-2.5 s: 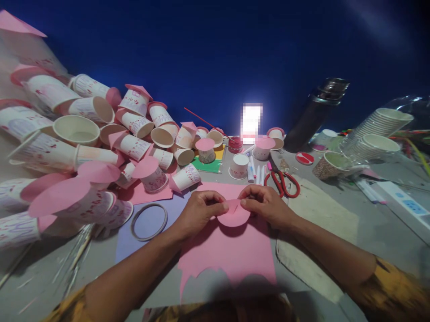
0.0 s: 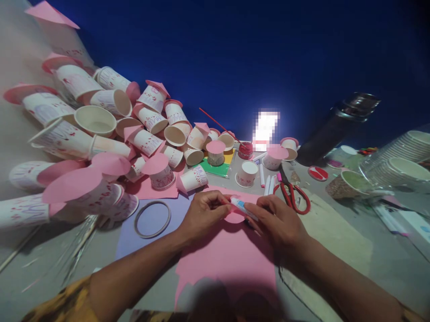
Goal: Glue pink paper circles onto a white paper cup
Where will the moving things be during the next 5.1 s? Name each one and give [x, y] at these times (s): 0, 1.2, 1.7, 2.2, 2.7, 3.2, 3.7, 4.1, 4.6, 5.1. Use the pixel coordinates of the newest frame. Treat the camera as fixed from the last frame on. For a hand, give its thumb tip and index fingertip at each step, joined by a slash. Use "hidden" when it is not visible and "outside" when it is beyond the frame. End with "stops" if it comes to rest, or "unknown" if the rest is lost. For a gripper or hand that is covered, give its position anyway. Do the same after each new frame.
pink paper circle: [234, 214] [238, 221] [236, 216] [234, 213] [235, 217] [237, 222] [240, 230] stops
white and blue glue stick: [244, 208] [250, 212] [244, 206] [265, 184] [267, 197] [266, 209] [264, 217] stops
left hand: [234, 208]/[230, 211] [238, 215]/[234, 219] [236, 211]/[231, 214] [232, 205]/[224, 207] [233, 209]/[223, 211] [235, 212]/[226, 214] [238, 217]/[232, 221] [241, 221]/[235, 227] [240, 221]/[230, 225] [243, 222]/[236, 227]
right hand: [247, 219]/[242, 212] [248, 215]/[256, 214] [254, 216]/[242, 211] [269, 192]/[265, 184] [265, 208]/[260, 203] [243, 215]/[244, 208] [243, 217]/[247, 223] [243, 219]/[249, 225] stops

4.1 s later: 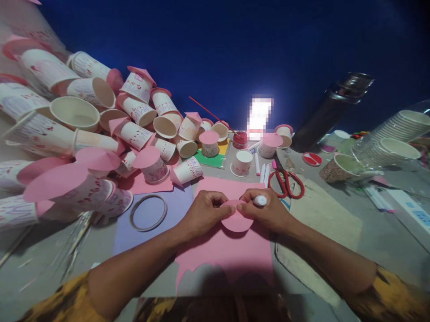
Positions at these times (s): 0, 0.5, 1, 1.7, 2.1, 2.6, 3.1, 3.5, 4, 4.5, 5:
pink paper circle: [236, 217] [235, 217] [237, 217] [237, 205] [238, 210] [227, 194] [229, 198] [233, 202] [235, 204] [233, 204] [238, 205]
white and blue glue stick: [259, 201] [258, 204] [259, 203] [269, 199] [264, 198] [255, 189] [243, 196] [245, 195] [247, 195] [245, 198] [249, 193]
left hand: [236, 208]/[230, 215] [235, 209]/[225, 213] [238, 210]/[232, 214] [227, 185]/[238, 198] [242, 207]/[238, 194] [230, 191]/[223, 183] [231, 198]/[238, 184] [237, 208]/[242, 186] [237, 213]/[242, 189] [238, 209]/[243, 190] [238, 208]/[241, 193]
right hand: [238, 207]/[244, 212] [239, 208]/[243, 212] [240, 206]/[245, 212] [243, 196]/[245, 201] [239, 198]/[243, 200] [241, 197]/[240, 192] [241, 199]/[238, 199] [242, 200]/[245, 191] [244, 195]/[245, 196] [242, 200]/[243, 196] [245, 192]/[247, 193]

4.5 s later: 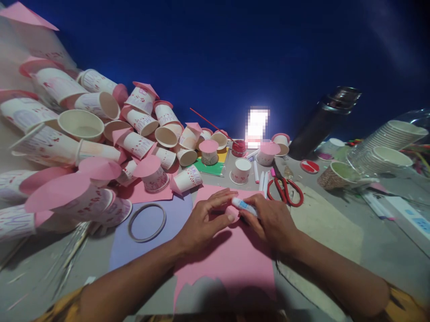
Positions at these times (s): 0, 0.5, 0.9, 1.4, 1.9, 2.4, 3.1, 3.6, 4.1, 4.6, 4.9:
pink paper circle: [233, 213] [238, 214] [231, 209] [234, 214] [234, 223] [234, 224] [235, 227] [234, 224] [233, 222] [223, 209] [219, 205]
white and blue glue stick: [245, 207] [249, 201] [246, 199] [263, 188] [256, 204] [254, 205] [255, 206] [254, 210] [253, 211] [255, 197] [251, 195]
left hand: [238, 218]/[243, 198] [238, 217]/[241, 201] [240, 224]/[239, 201] [231, 217]/[231, 200] [237, 214]/[233, 212] [235, 212]/[225, 219] [235, 212]/[230, 220] [234, 215]/[226, 225] [231, 208]/[223, 227] [222, 202]/[216, 209] [222, 206]/[220, 192]
right hand: [242, 209]/[243, 204] [245, 201]/[247, 202] [244, 197]/[246, 202] [247, 197]/[253, 195] [237, 212]/[248, 217] [239, 216]/[243, 218] [239, 215]/[243, 219] [238, 215]/[247, 221] [238, 216]/[252, 223] [243, 204]/[241, 197] [246, 198]/[241, 194]

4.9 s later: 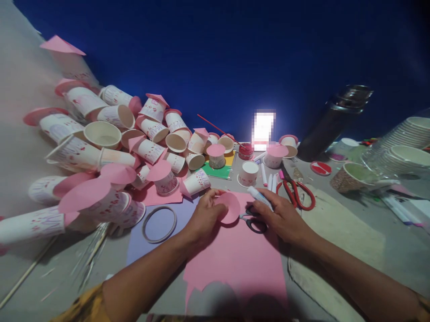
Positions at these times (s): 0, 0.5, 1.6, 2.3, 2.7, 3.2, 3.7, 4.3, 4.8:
pink paper circle: [228, 207] [238, 213] [246, 208] [247, 216] [247, 216] [247, 216] [247, 216] [247, 216] [250, 210]
white and blue glue stick: [259, 198] [247, 211] [245, 205] [254, 202] [247, 220] [244, 211] [249, 207] [244, 211] [249, 205]
left hand: [230, 208]/[228, 194] [238, 228]/[246, 197] [243, 217]/[241, 190] [232, 196]/[235, 191] [236, 197]/[239, 191] [233, 197]/[235, 188] [234, 196]/[240, 194] [234, 196]/[241, 197] [238, 202]/[245, 196]
right hand: [254, 201]/[249, 196] [248, 215]/[243, 207] [251, 215]/[243, 205] [254, 208]/[248, 199] [247, 224]/[246, 220] [247, 217]/[245, 212] [250, 213]/[246, 206] [248, 218]/[244, 212] [252, 211]/[249, 206]

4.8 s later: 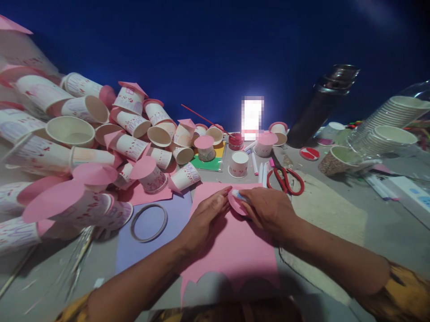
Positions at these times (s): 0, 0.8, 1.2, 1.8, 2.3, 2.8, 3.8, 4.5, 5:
pink paper circle: [236, 202] [233, 201] [234, 198] [230, 204] [232, 205] [231, 208] [232, 207] [226, 204] [226, 202]
white and blue glue stick: [240, 196] [234, 199] [236, 198] [231, 199] [234, 198] [232, 198] [231, 201] [249, 181] [262, 178]
left hand: [226, 194]/[235, 187] [220, 190]/[229, 186] [221, 192]/[224, 179] [217, 190]/[223, 181] [219, 191]/[221, 180] [214, 185]/[219, 180] [214, 188]/[218, 179] [217, 186]/[219, 190] [219, 193]/[212, 204]
right hand: [242, 202]/[240, 197] [239, 210]/[234, 201] [240, 205]/[237, 199] [241, 210]/[232, 202] [239, 206]/[234, 200] [240, 208]/[232, 200] [240, 210]/[231, 201] [251, 178]/[248, 188] [255, 194]/[252, 181]

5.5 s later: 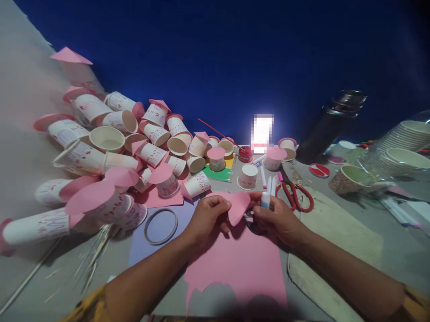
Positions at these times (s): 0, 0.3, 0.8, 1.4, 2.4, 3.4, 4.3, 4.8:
white and blue glue stick: [265, 199] [272, 189] [268, 195] [268, 201] [274, 191] [278, 179] [264, 218] [273, 199]
paper cup with pink cone top: [196, 185] [198, 179] [209, 180] [242, 198] [193, 176] stops
white patterned paper cup: [248, 176] [248, 176] [248, 176] [248, 176] [248, 176] [228, 186] [232, 208] [236, 210]
left hand: [236, 202]/[227, 210] [216, 185]/[216, 188] [214, 177]/[202, 157] [231, 195]/[229, 183] [179, 177]/[209, 178] [223, 187]/[221, 176] [237, 223]/[247, 202] [240, 224]/[249, 203]
right hand: [252, 208]/[247, 197] [258, 201]/[258, 189] [253, 203]/[254, 197] [252, 214]/[251, 198] [259, 198]/[257, 192] [273, 179]/[274, 175] [255, 224]/[256, 216] [264, 199]/[270, 201]

